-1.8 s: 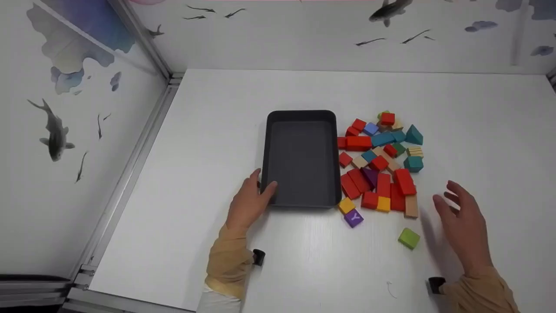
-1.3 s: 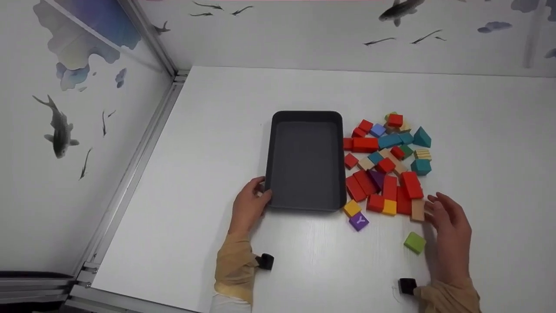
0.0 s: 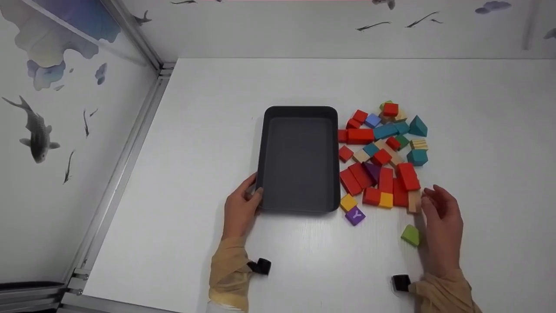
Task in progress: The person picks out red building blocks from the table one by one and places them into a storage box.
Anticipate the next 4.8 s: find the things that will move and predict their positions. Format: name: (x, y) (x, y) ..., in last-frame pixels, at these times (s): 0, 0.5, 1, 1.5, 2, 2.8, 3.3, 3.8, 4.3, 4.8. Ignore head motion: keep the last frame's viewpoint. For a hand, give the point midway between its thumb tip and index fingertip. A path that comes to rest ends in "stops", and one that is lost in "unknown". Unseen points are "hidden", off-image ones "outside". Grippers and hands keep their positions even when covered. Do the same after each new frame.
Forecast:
long red block: (408, 176) (408, 176) (407, 176) (406, 176) (410, 177) (427, 179) (384, 149) (360, 134) (340, 148) (325, 159)
right hand: (429, 191) (419, 188) (414, 184) (414, 184) (417, 183) (432, 183) (392, 149) (365, 136) (343, 148) (327, 158)

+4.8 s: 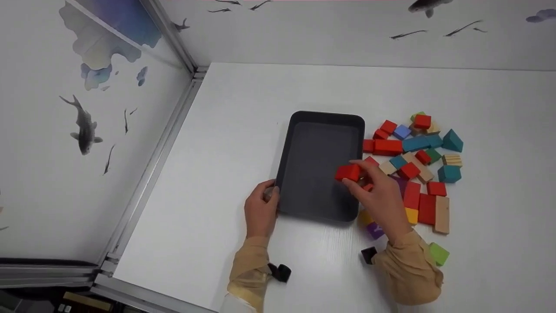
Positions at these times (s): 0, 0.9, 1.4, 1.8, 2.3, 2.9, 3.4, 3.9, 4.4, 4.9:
long red block: (348, 173) (339, 192) (333, 193) stops
right hand: (350, 172) (337, 194) (336, 197) (337, 196) (337, 194) (368, 176) (408, 167) (409, 169) (403, 176) (399, 178)

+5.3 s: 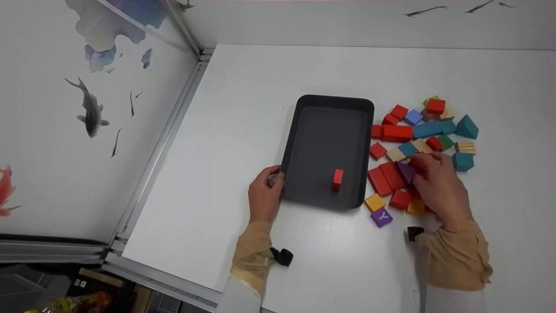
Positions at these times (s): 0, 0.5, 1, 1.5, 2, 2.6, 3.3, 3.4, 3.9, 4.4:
red cube block: (418, 163) (418, 164) (421, 165) (421, 154) (402, 149) (355, 169) (349, 174) stops
right hand: (412, 169) (413, 168) (416, 167) (420, 150) (405, 147) (358, 167) (353, 174) (354, 174) (353, 178) (354, 179)

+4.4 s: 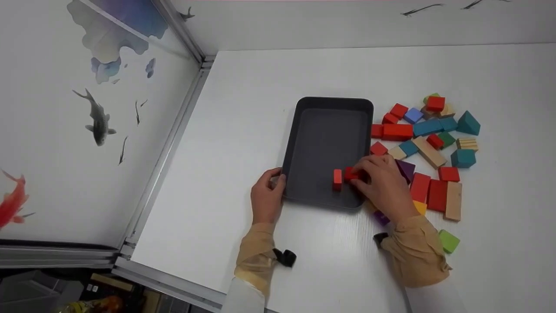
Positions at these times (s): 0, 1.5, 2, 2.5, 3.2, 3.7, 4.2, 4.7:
long red block: (391, 174) (391, 174) (388, 174) (388, 174) (391, 177) (382, 168) (345, 178) (341, 190)
right hand: (354, 179) (390, 165) (387, 174) (388, 176) (389, 178) (377, 167) (344, 181) (340, 196)

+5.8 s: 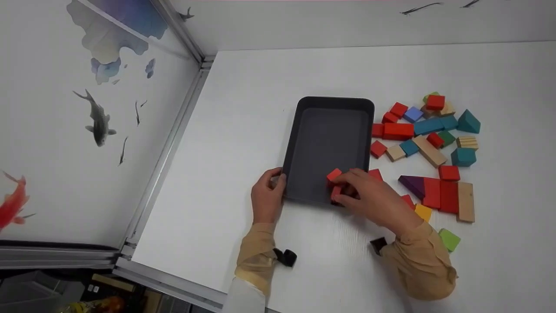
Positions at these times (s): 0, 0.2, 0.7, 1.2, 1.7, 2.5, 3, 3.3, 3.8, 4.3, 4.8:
long red block: (375, 176) (375, 176) (375, 176) (375, 182) (376, 180) (375, 179) (375, 171) (366, 169) (352, 183) (354, 189) (343, 197)
right hand: (339, 194) (355, 181) (379, 184) (372, 187) (374, 186) (375, 181) (372, 173) (362, 172) (348, 186) (350, 195) (375, 180)

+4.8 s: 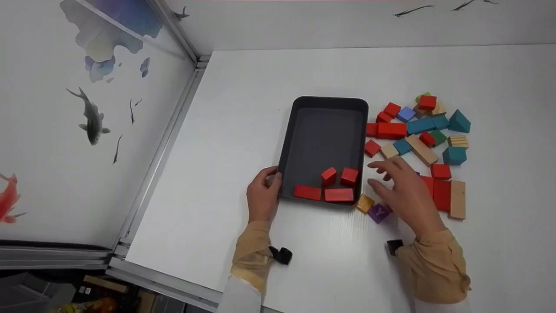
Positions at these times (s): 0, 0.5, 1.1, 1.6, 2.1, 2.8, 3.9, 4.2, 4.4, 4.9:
red cube block: hidden (398, 200) (400, 199) (401, 189) (401, 181) (357, 189) (338, 179) stops
right hand: (369, 178) (387, 199) (391, 201) (395, 185) (396, 182) (358, 191) (339, 180) (339, 180) (339, 181) (339, 184)

